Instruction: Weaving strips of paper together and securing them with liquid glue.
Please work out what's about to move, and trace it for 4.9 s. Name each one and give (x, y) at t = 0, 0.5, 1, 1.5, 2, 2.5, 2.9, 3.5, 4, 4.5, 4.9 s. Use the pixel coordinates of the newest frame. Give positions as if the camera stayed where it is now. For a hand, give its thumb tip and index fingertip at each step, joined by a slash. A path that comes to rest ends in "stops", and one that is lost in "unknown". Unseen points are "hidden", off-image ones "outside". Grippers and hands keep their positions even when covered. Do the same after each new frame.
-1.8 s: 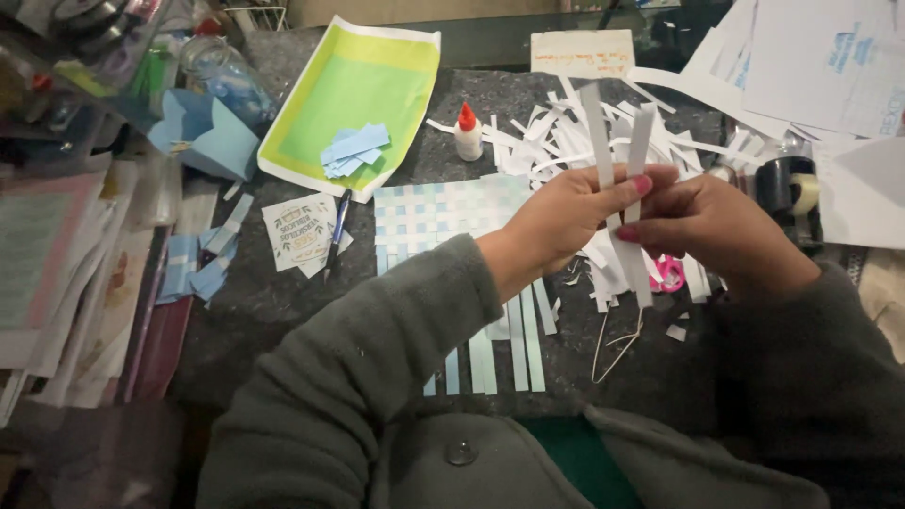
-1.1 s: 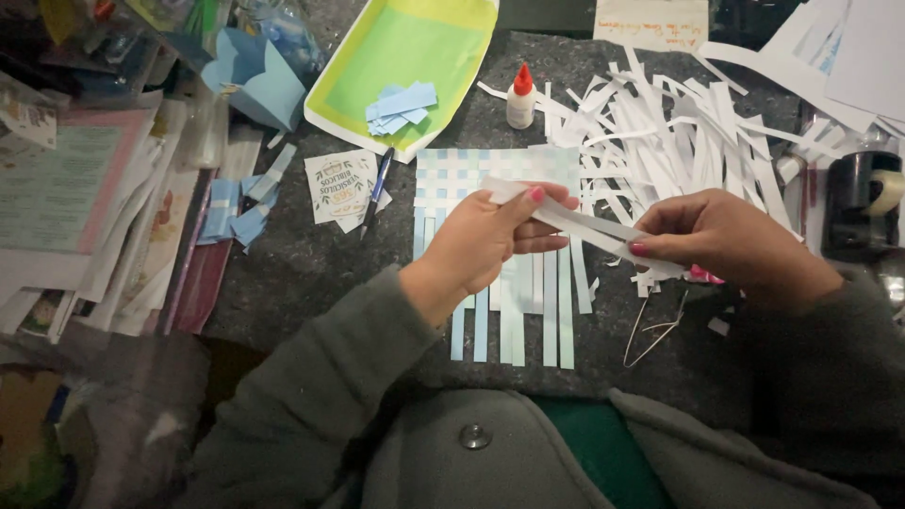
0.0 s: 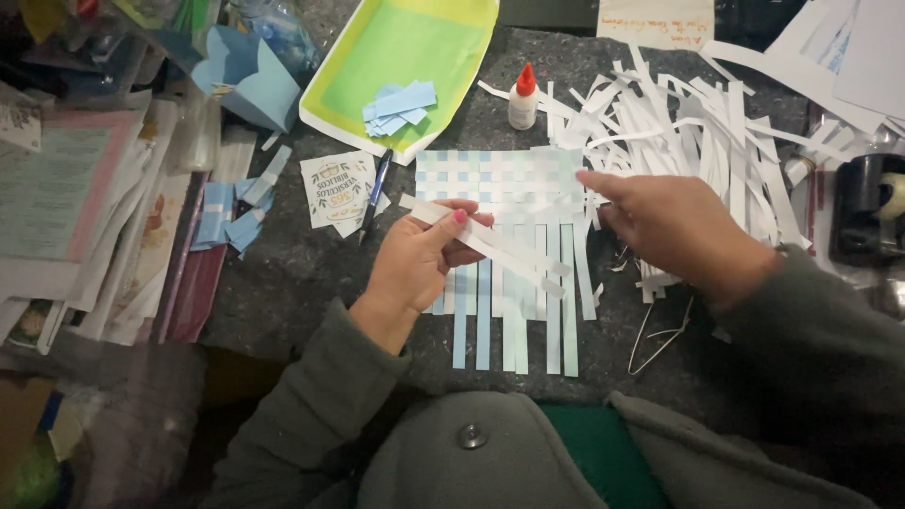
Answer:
white paper strip: (488, 236) (474, 225) (468, 206) (459, 204) (459, 203) (461, 202) (476, 206) (478, 217) (476, 220) stops
white paper strip: (482, 246) (470, 235) (463, 220) (458, 216) (458, 212) (463, 214) (480, 219) (478, 222) (476, 224) (464, 225) (468, 227)
left hand: (459, 212)/(476, 206) (444, 204)/(461, 196) (420, 189)/(435, 180) (429, 192)/(438, 181) (425, 188)/(432, 180) (435, 193)/(439, 181) (443, 195)/(450, 182) (447, 201)/(451, 189) stops
right hand: (610, 217)/(594, 180) (767, 122)/(759, 112) (695, 175)/(687, 155) (619, 230)/(608, 216) (599, 279)/(582, 257) (600, 283)/(576, 269) (597, 281)/(573, 263) (603, 269)/(571, 250) (600, 258)/(572, 243) stops

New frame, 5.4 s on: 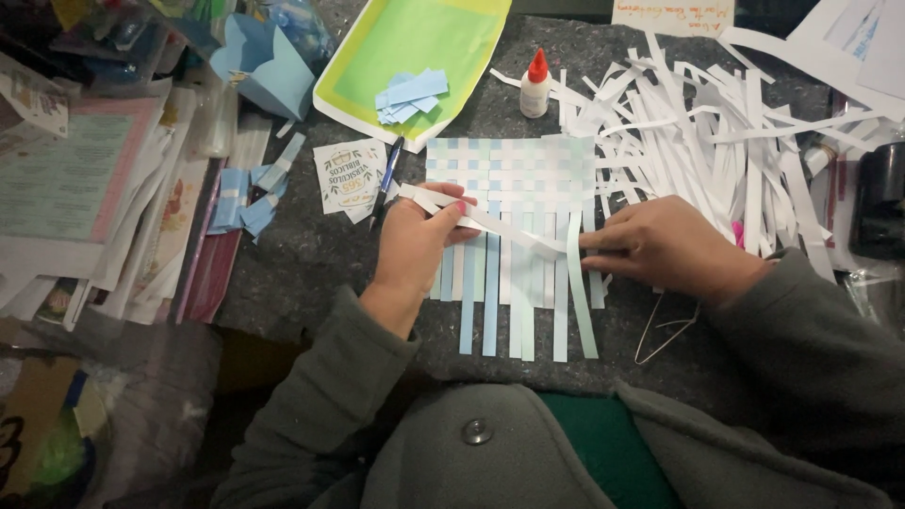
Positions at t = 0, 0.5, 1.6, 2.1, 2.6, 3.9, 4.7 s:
white paper strip: (488, 223) (484, 232) (476, 244) (484, 246) (475, 244) stops
white paper strip: (481, 218) (476, 220) (452, 242) (477, 253) (492, 233) (532, 293) (552, 290)
left hand: (458, 204)/(464, 192) (451, 206)/(455, 196) (409, 232)/(386, 202) (461, 250)/(449, 240) (498, 319)/(483, 306) (518, 303)/(534, 285) (553, 304)/(535, 289)
right hand: (596, 266)/(579, 245) (597, 262)/(580, 246) (599, 261)/(576, 243) (591, 266)/(569, 250) (596, 279)/(572, 265) stops

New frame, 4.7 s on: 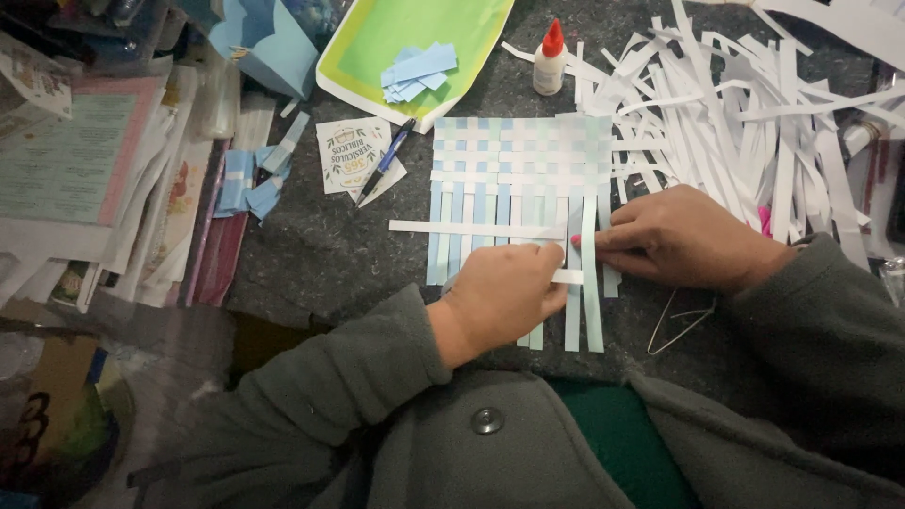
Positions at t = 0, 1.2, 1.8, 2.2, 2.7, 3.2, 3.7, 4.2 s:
white paper strip: (482, 229) (483, 230) (443, 229) (428, 222) (448, 249) (453, 256) (480, 249) (480, 249)
white paper strip: (564, 276) (546, 276) (539, 241) (530, 243) (403, 277) (428, 281) (427, 295) (508, 291)
left hand: (565, 290)/(546, 275) (566, 302)/(552, 268) (555, 256)/(536, 226) (531, 253)/(526, 245) (509, 340)/(505, 315) (532, 366)/(538, 331) (532, 354)/(536, 343) (523, 302)/(524, 284)
right hand: (611, 260)/(583, 243) (615, 248)/(568, 224) (615, 246)/(586, 236) (607, 244)/(599, 242) (611, 243)/(608, 243) (610, 241)/(611, 243) (608, 245)/(599, 242) (610, 245)/(603, 245)

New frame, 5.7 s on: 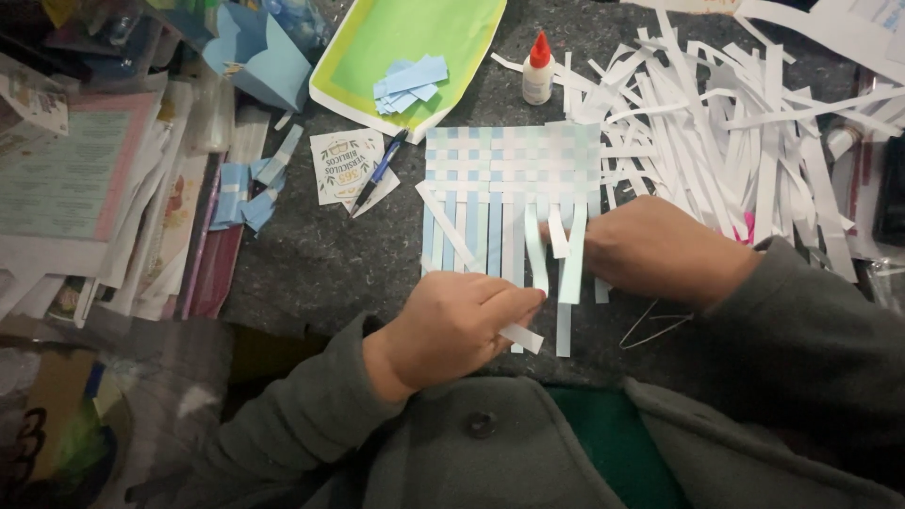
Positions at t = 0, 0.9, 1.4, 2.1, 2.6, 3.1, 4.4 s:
white paper strip: (516, 335) (408, 352) (411, 350) (423, 281) (430, 282) (485, 287) (486, 273)
left hand: (520, 324)/(536, 298) (441, 239)/(456, 231) (407, 315)/(384, 271) (403, 234)/(399, 200) (459, 231)/(461, 227) (518, 265)/(511, 263) (518, 255)/(510, 248)
right hand: (581, 255)/(578, 250) (572, 247)/(529, 223) (575, 257)/(559, 242) (568, 256)/(529, 226) (575, 250)/(557, 242) (587, 253)/(589, 246) (559, 250)/(554, 245)

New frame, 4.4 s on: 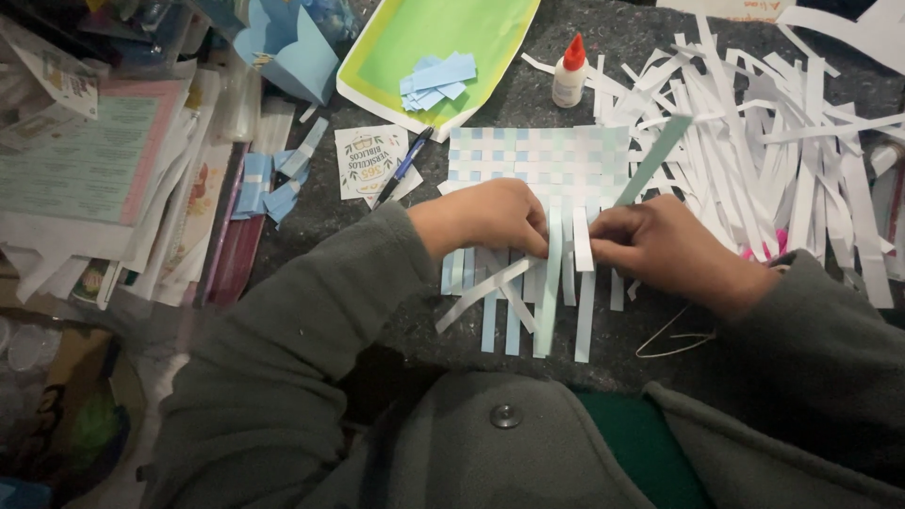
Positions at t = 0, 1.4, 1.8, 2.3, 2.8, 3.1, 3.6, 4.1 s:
white paper strip: (509, 273) (536, 256) (530, 250) (533, 231) (543, 220) (544, 218) stops
left hand: (542, 256)/(534, 248) (530, 247)/(527, 245) (539, 239)/(534, 236) (534, 226)/(516, 236) (537, 214)/(514, 218) stops
right hand: (585, 253)/(579, 247) (608, 247)/(607, 259) (616, 237)/(621, 259) (622, 228)/(625, 247) (625, 222)/(632, 247) (626, 218)/(630, 239) (627, 220)/(630, 236) (628, 218)/(637, 232)

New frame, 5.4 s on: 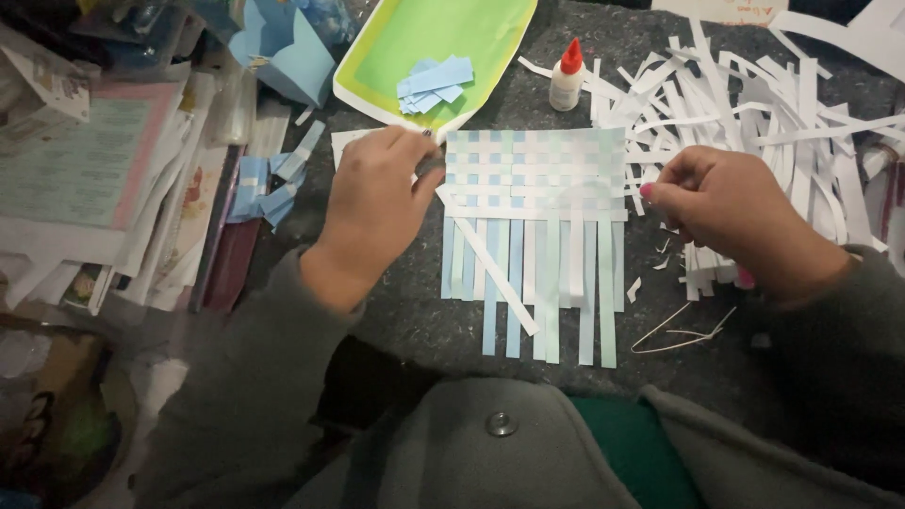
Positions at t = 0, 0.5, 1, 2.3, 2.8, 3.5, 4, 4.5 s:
white paper strip: (488, 260) (488, 260) (519, 292) (540, 235) (545, 239) (545, 242) (541, 243) (537, 241)
left hand: (440, 174)/(431, 159) (466, 278)/(468, 267) (515, 300)/(522, 285) (590, 231)/(565, 233) (589, 233)/(564, 233) (588, 234)/(556, 235) stops
right hand: (655, 197)/(660, 200) (643, 205)/(655, 210) (651, 205)/(661, 209) (651, 235)/(643, 235) (649, 231)/(641, 237) (651, 235)/(645, 238) (629, 321)/(627, 260) (645, 281)/(641, 265)

